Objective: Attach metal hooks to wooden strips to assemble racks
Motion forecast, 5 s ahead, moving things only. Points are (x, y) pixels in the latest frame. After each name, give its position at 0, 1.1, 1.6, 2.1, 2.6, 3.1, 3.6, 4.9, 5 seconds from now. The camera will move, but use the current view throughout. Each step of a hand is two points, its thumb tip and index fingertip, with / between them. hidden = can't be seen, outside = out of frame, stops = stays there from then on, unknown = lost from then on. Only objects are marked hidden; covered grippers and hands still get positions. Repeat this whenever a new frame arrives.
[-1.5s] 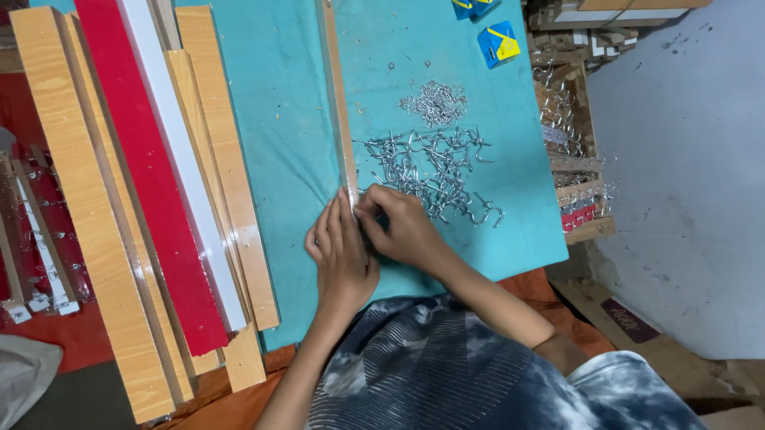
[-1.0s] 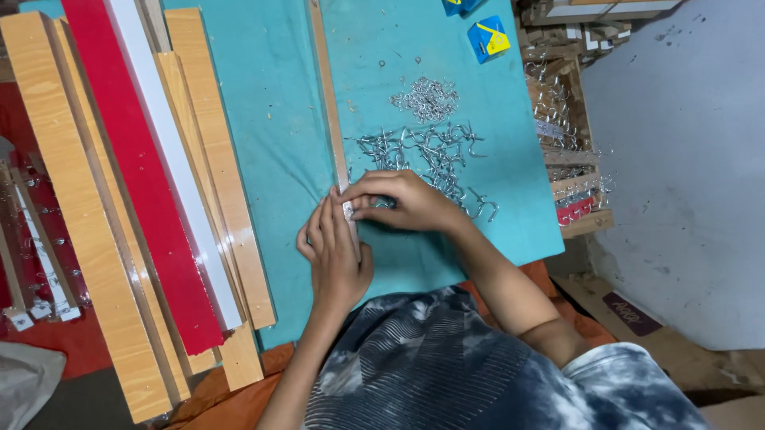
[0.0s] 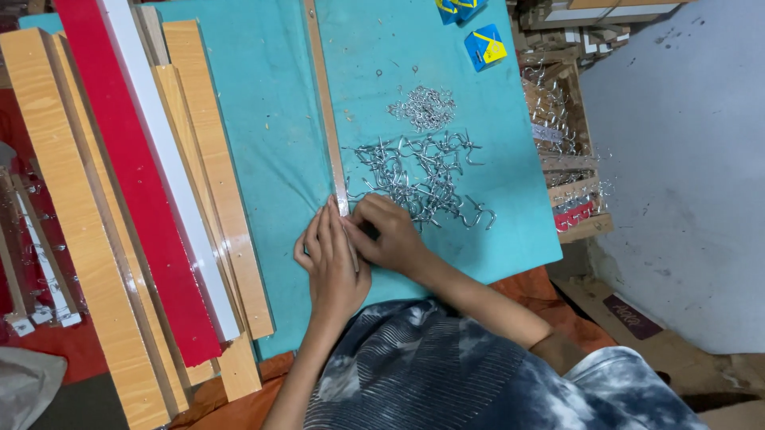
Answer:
right hand: (341, 224)/(355, 228) (341, 222)/(349, 222) (346, 220)/(346, 219) (344, 229)/(349, 219) (342, 223)/(356, 225) (347, 220)/(344, 214) (338, 218)/(357, 223) (345, 223)/(347, 215) (347, 220)/(342, 220)

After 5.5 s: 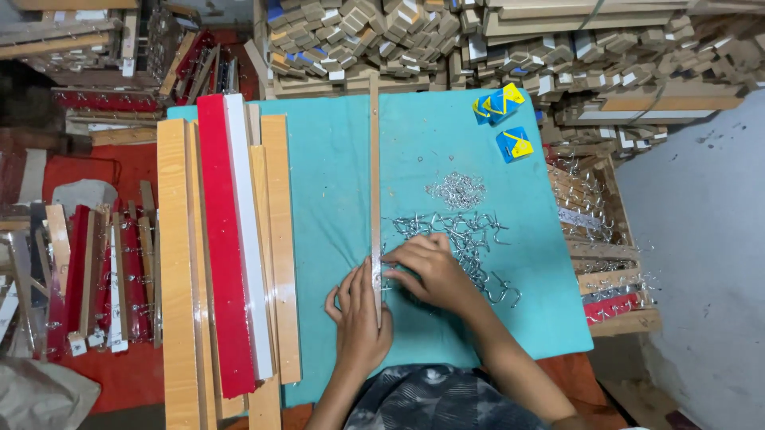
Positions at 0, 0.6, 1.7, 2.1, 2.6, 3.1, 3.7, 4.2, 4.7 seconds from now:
light wooden strip: (375, 195) (370, 197) (367, 195) (367, 193) (364, 194) (358, 230) (355, 200) (353, 177) (366, 201)
metal screw hook: hidden (423, 233) (378, 187) (375, 188) (366, 189) (422, 165) (438, 196) (421, 197) (375, 191)
left hand: (381, 306)/(370, 261) (378, 298)/(361, 260) (371, 296)/(353, 261) (370, 295)/(353, 260) (370, 297)/(356, 262) (395, 379)/(369, 300) unknown
right hand: (384, 276)/(383, 264) (422, 234)/(424, 232) (382, 187)/(379, 185) (381, 188)/(378, 187) (368, 190)/(368, 192) (427, 166)/(416, 160) (442, 207)/(431, 187) (419, 200)/(419, 192) (377, 187)/(380, 189)

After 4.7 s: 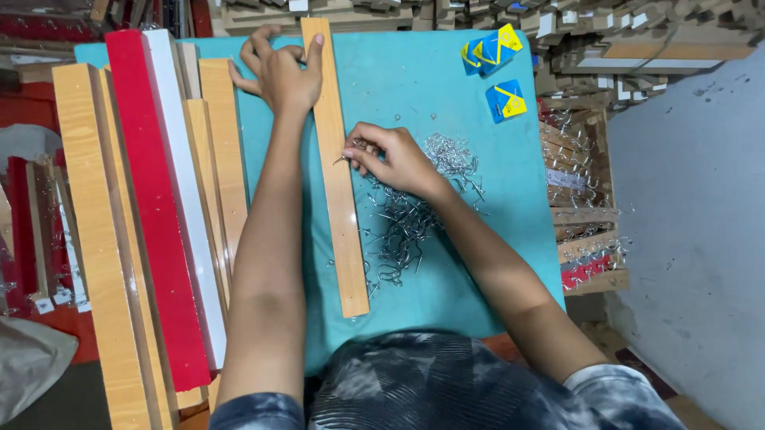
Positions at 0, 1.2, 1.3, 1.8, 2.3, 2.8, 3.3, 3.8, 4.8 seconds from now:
light wooden strip: (336, 165) (338, 173) (337, 168) (337, 169) (335, 179) (335, 181) (335, 180) (335, 178) (335, 167)
metal screw hook: (343, 158) (323, 170) (322, 166) (334, 182) stops
metal screw hook: hidden hidden hidden hidden (392, 162) (382, 214) (352, 244) (332, 244) (347, 232)
left hand: (317, 36)/(310, 72) (318, 42)/(311, 80) (317, 42)/(312, 80) (324, 64)/(310, 74) (275, 107)/(278, 84) (373, 289)/(325, 239) (384, 319)/(333, 262) (382, 316)/(335, 262) (365, 300)/(327, 253)
right hand: (345, 154)/(349, 156) (330, 166)/(334, 165) (329, 166)/(332, 165) (372, 196)/(375, 175) (397, 164)/(398, 167) (384, 218)/(383, 211) (357, 245)/(364, 241) (347, 250)/(335, 247) (416, 174)/(414, 162)

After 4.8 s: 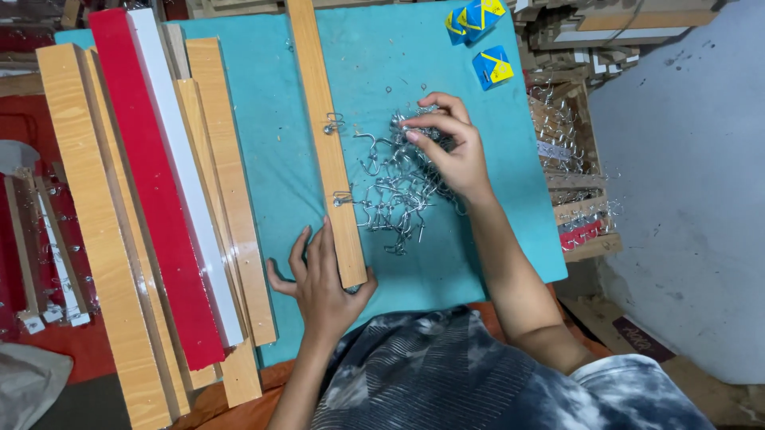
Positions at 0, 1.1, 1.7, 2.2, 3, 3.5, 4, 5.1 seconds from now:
light wooden strip: (327, 136) (329, 140) (330, 141) (329, 141) (331, 138) (328, 135) (342, 149) (331, 150)
metal screw hook: (403, 124) (367, 266) (360, 269) (358, 270) (356, 271) (353, 267) (376, 273) (330, 285)
left hand: (368, 267)/(327, 220) (361, 271)/(333, 221) (359, 271)/(332, 222) (359, 271)/(330, 222) (356, 274)/(325, 218) (359, 273)/(322, 215) (370, 278)/(351, 225) (357, 278)/(330, 231)
right hand: (408, 135)/(405, 123) (373, 270)/(377, 267) (360, 272)/(372, 262) (340, 249)/(355, 256) (359, 269)/(348, 270) (357, 264)/(350, 268) (379, 276)/(381, 283) (371, 224)/(374, 209)

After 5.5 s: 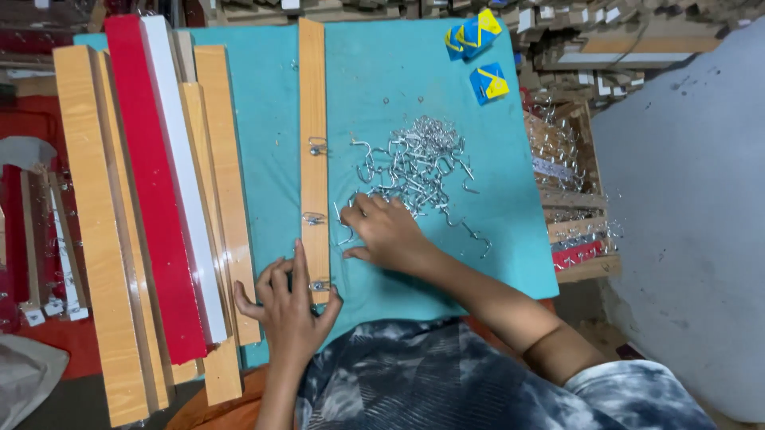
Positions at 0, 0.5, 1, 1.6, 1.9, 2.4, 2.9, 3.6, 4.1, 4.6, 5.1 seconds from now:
metal screw hook: hidden (351, 171) (319, 89) (324, 88) (319, 88) (312, 86) (306, 84) stops
metal screw hook: hidden hidden hidden hidden hidden hidden hidden (336, 36) (327, 30) (318, 31) (306, 39)
right hand: (345, 252)/(346, 217) (359, 166)/(359, 175) (320, 78)/(323, 76) (324, 86)/(323, 87) (322, 83)/(322, 86) (315, 84)/(310, 95) (346, 111)/(331, 84) (338, 25)/(329, 17) (320, 36)/(319, 33) (316, 30)/(313, 27) (295, 35)/(310, 42)

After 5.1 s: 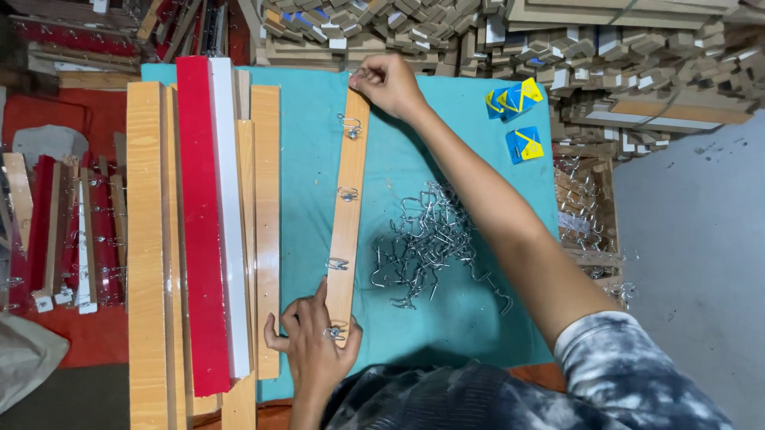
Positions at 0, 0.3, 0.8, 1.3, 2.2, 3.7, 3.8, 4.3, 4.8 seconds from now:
light wooden strip: (349, 203) (347, 196) (376, 215) (505, 320) (642, 264) (590, 244) stops
metal screw hook: (357, 79) (356, 65) (435, 81) (435, 81) hidden hidden hidden hidden hidden
left hand: (353, 318)/(324, 281) (352, 317)/(325, 280) (338, 353)/(292, 314) (352, 372)/(334, 295) (627, 261)/(620, 243) (614, 270)/(630, 252) (589, 273)/(609, 255) (212, 296)/(172, 278) (180, 287)/(131, 272)
right hand: (348, 74)/(361, 83) (349, 75)/(372, 82) (445, 72)/(423, 74) (666, 300)/(660, 282) (706, 259)/(694, 255) (611, 255)/(604, 250) (604, 258)/(596, 253) (453, 284)/(440, 280) (404, 274)/(393, 270)

